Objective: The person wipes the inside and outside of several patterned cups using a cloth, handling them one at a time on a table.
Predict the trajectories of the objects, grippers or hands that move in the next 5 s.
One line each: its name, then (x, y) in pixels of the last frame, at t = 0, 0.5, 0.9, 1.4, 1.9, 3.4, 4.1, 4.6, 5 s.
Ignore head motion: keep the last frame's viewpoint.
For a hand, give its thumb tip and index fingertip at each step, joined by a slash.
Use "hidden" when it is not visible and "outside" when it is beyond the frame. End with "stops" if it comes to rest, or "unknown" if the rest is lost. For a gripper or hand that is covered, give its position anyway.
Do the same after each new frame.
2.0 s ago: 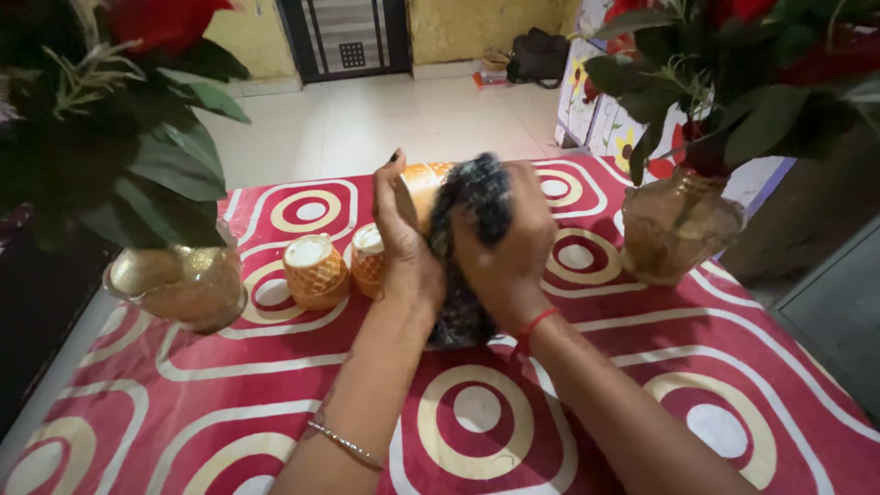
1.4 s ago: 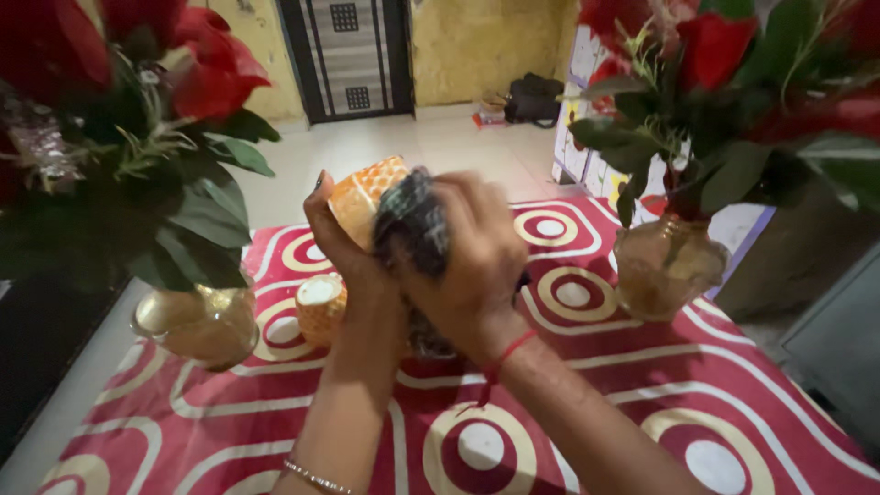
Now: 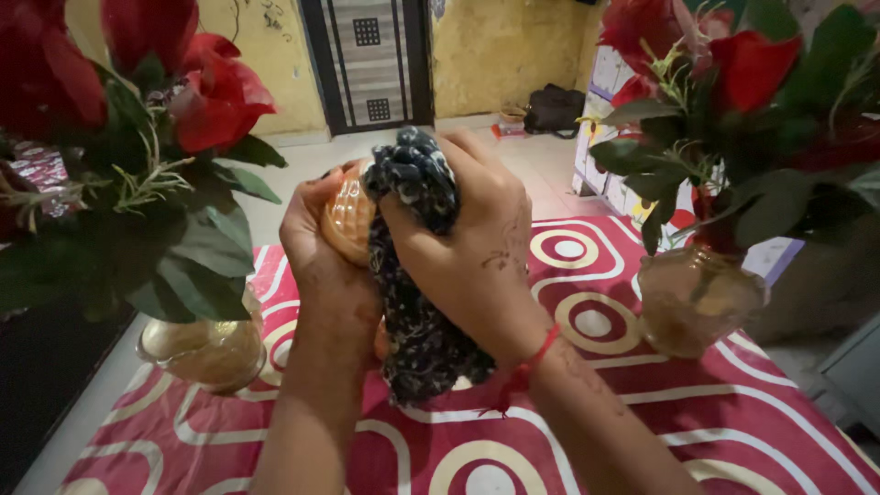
orange waffle-patterned cup: (357, 216) (365, 224) (361, 225) (360, 221) (354, 224) (361, 220) (367, 227) (374, 222) (375, 222)
dark patterned cloth: (415, 272) (428, 280) (429, 292) (417, 287) (428, 293) (430, 295) (432, 287) (429, 275) (450, 283)
left hand: (330, 177)/(355, 162) (337, 192)/(359, 176) (335, 190)/(360, 174) (333, 186)/(362, 169) (328, 190)/(351, 175) (334, 186)/(363, 168) (345, 191)/(370, 176) (354, 189)/(374, 177) (350, 187)/(376, 174)
right hand: (391, 194)/(402, 151) (397, 195)/(414, 172) (388, 220)/(388, 185) (391, 206)/(404, 168) (394, 236)/(400, 205) (403, 222)/(401, 182) (406, 227)/(408, 195) (416, 209)/(423, 176) (424, 216)/(421, 196)

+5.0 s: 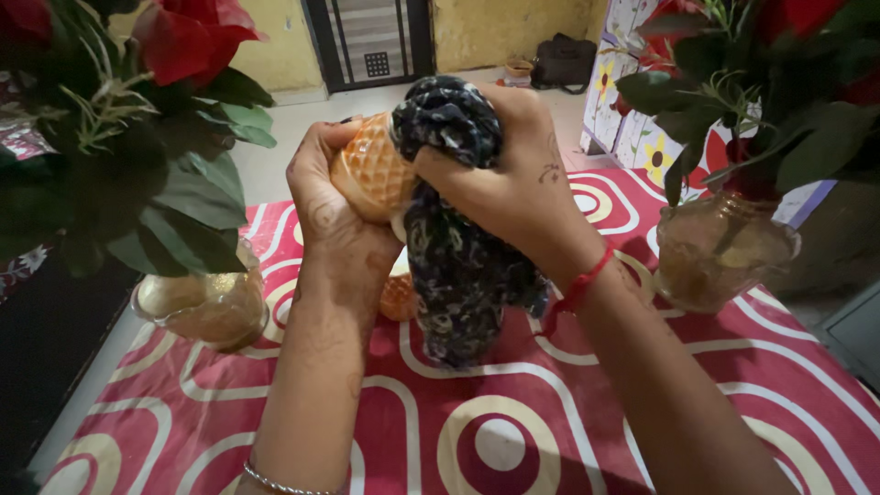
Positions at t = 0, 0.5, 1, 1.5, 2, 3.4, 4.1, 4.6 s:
orange waffle-patterned cup: (374, 168) (377, 164) (379, 165) (377, 166) (386, 171) (392, 169) (390, 172) (377, 164)
dark patterned cloth: (457, 227) (446, 223) (439, 220) (464, 232) (451, 211) (455, 222) (449, 225) (462, 223)
left hand: (346, 128)/(374, 113) (344, 121)/(367, 108) (347, 123)/(367, 114) (348, 125)/(369, 118) (359, 131)/(367, 133) (361, 128)/(382, 126) (360, 135)/(386, 132) (350, 123)/(366, 117)
right hand: (427, 153)/(423, 130) (430, 150)/(419, 124) (425, 135)/(420, 105) (426, 143)/(434, 128) (420, 140)/(423, 125) (430, 133)/(432, 120) (430, 147)/(429, 125) (440, 158)/(430, 137)

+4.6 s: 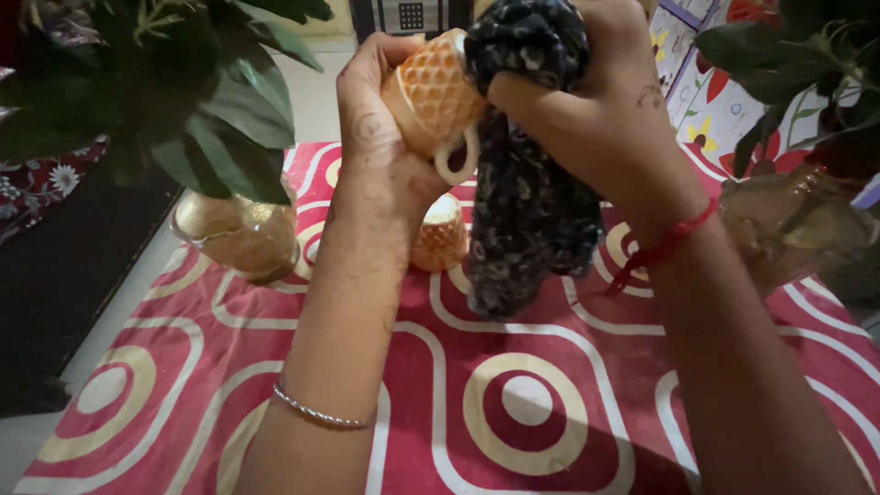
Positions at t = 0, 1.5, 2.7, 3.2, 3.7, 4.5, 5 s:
orange waffle-patterned cup: (433, 94) (448, 110) (460, 112) (456, 112) (446, 109) (455, 114) (442, 113)
dark patterned cloth: (529, 162) (541, 166) (527, 158) (536, 162) (553, 177) (576, 176) (536, 159)
left hand: (408, 41)/(427, 35) (421, 59)/(441, 64) (436, 58)/(459, 58) (431, 59)/(456, 59) (427, 60)/(451, 57) (434, 63)/(460, 64) (420, 57)/(455, 54)
right hand: (515, 83)/(507, 56) (506, 91)/(528, 23) (501, 59)/(524, 31) (509, 87)/(526, 37) (517, 104)/(528, 59) (529, 103)/(551, 41) (497, 94)/(501, 67)

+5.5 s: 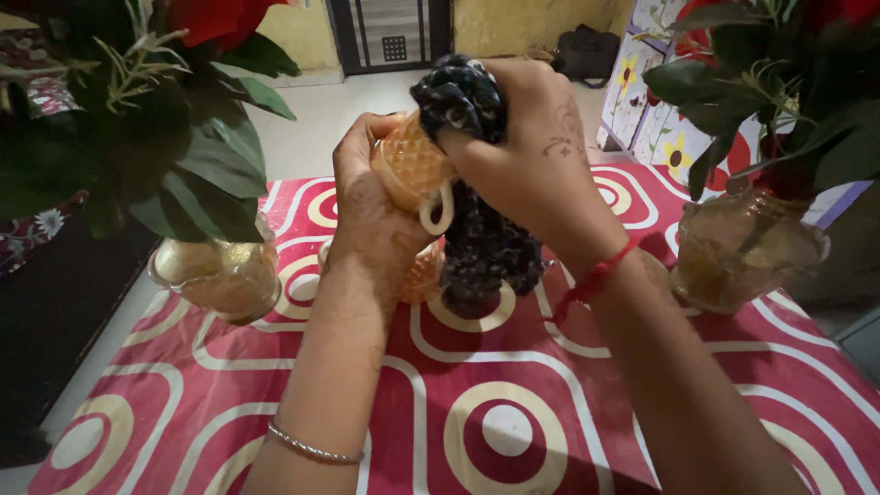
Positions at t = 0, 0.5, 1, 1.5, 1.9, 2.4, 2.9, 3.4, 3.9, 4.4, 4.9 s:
orange waffle-patterned cup: (415, 161) (407, 157) (403, 154) (430, 136) (422, 140) (398, 120) (403, 123) (399, 108) (405, 104) (406, 96) (415, 104)
dark patterned cloth: (478, 199) (487, 217) (485, 204) (483, 191) (499, 172) (452, 162) (435, 198) (405, 156) (442, 198) (565, 200) (450, 211)
left hand: (398, 123)/(407, 115) (385, 115)/(411, 112) (380, 116)/(403, 109) (403, 89)/(438, 95) (391, 93)/(423, 102) (363, 90)/(392, 92) (383, 76)/(401, 89) (371, 57)/(395, 72) (379, 75)/(394, 56) (354, 32)/(377, 55) (371, 63)/(403, 62)
right hand: (445, 126)/(448, 102) (456, 125)/(461, 99) (448, 136)/(469, 86) (466, 88)/(474, 79) (503, 61)/(530, 55) (445, 114)/(471, 72) (418, 158)/(402, 139) (413, 165)/(415, 149) (441, 111)/(421, 107) (420, 160)/(419, 140) (445, 130)/(424, 120)

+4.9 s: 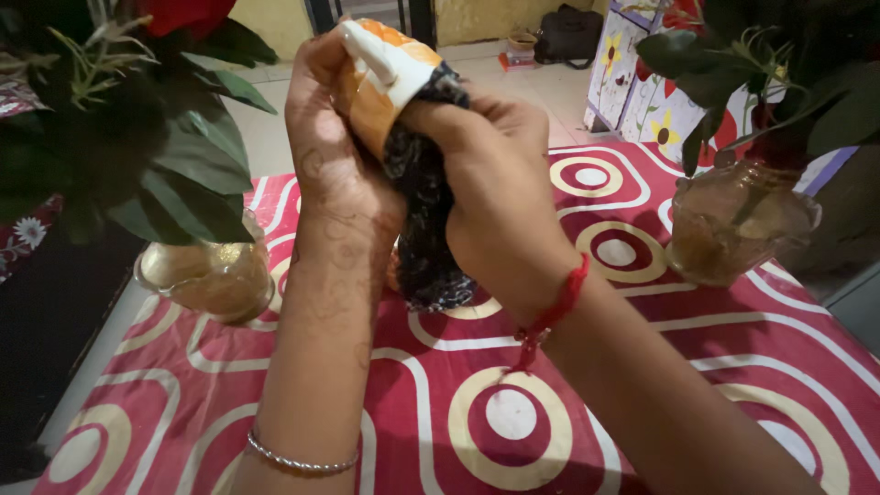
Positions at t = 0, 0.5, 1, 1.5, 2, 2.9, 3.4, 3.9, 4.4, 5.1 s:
orange waffle-patterned cup: (384, 80) (414, 56) (394, 84) (387, 75) (405, 70) (388, 86) (399, 64) (398, 87) (399, 74) (400, 116)
dark patterned cloth: (426, 193) (447, 189) (533, 149) (411, 181) (425, 111) (411, 201) (409, 125) (425, 140) (441, 202) (408, 161)
left hand: (333, 37)/(367, 35) (348, 19)/(382, 17) (367, 18)/(388, 47) (350, 38)/(386, 41) (367, 35)/(400, 42) (366, 65)/(392, 46) (315, 25)/(383, 18) (359, 85)/(376, 69) (370, 102)/(388, 58) (382, 52)/(392, 75)
right hand: (415, 106)/(393, 97) (433, 78)/(413, 64) (387, 154)/(387, 134) (406, 126)/(383, 116) (420, 116)/(425, 103) (421, 103)/(405, 97) (419, 127)/(417, 103) (420, 140)/(415, 132) (431, 86)/(412, 77) (409, 162)/(403, 149)

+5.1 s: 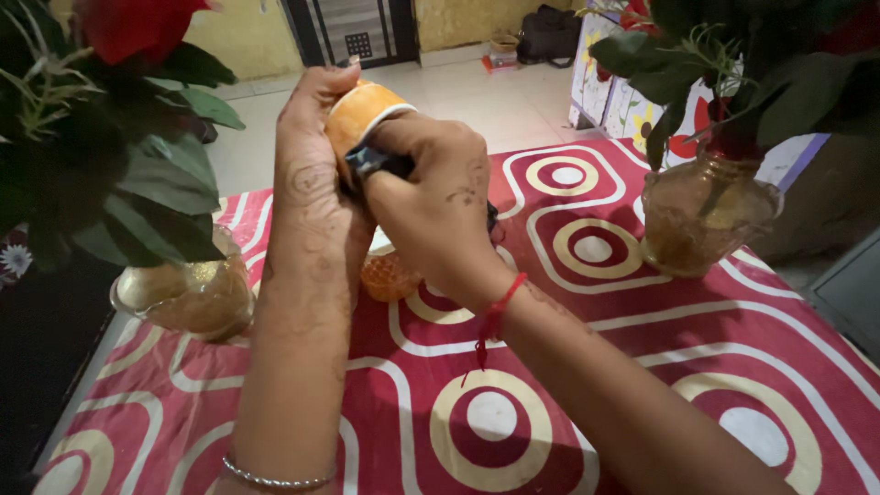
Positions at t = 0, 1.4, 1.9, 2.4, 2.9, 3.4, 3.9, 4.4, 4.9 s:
orange waffle-patterned cup: (364, 121) (359, 117) (357, 128) (348, 126) (345, 122) (299, 109) (314, 132) (328, 124) (346, 123)
dark patterned cloth: (374, 165) (376, 146) (399, 234) (406, 223) (413, 218) (402, 181) (378, 257) (380, 256) (393, 246)
left hand: (341, 59)/(354, 81) (327, 53)/(353, 58) (323, 70)/(344, 66) (303, 61)/(332, 66) (302, 50)/(323, 55) (246, 44)/(274, 39) (267, 70)/(300, 70) (280, 59)/(305, 64) (298, 64)/(318, 64)
right hand: (375, 165)/(369, 153) (382, 149)/(376, 139) (379, 128)/(365, 126) (381, 113)/(362, 121) (396, 104)/(379, 102) (396, 77)/(384, 60) (351, 176)/(345, 147) (368, 176)/(359, 152) (387, 121)/(365, 127)

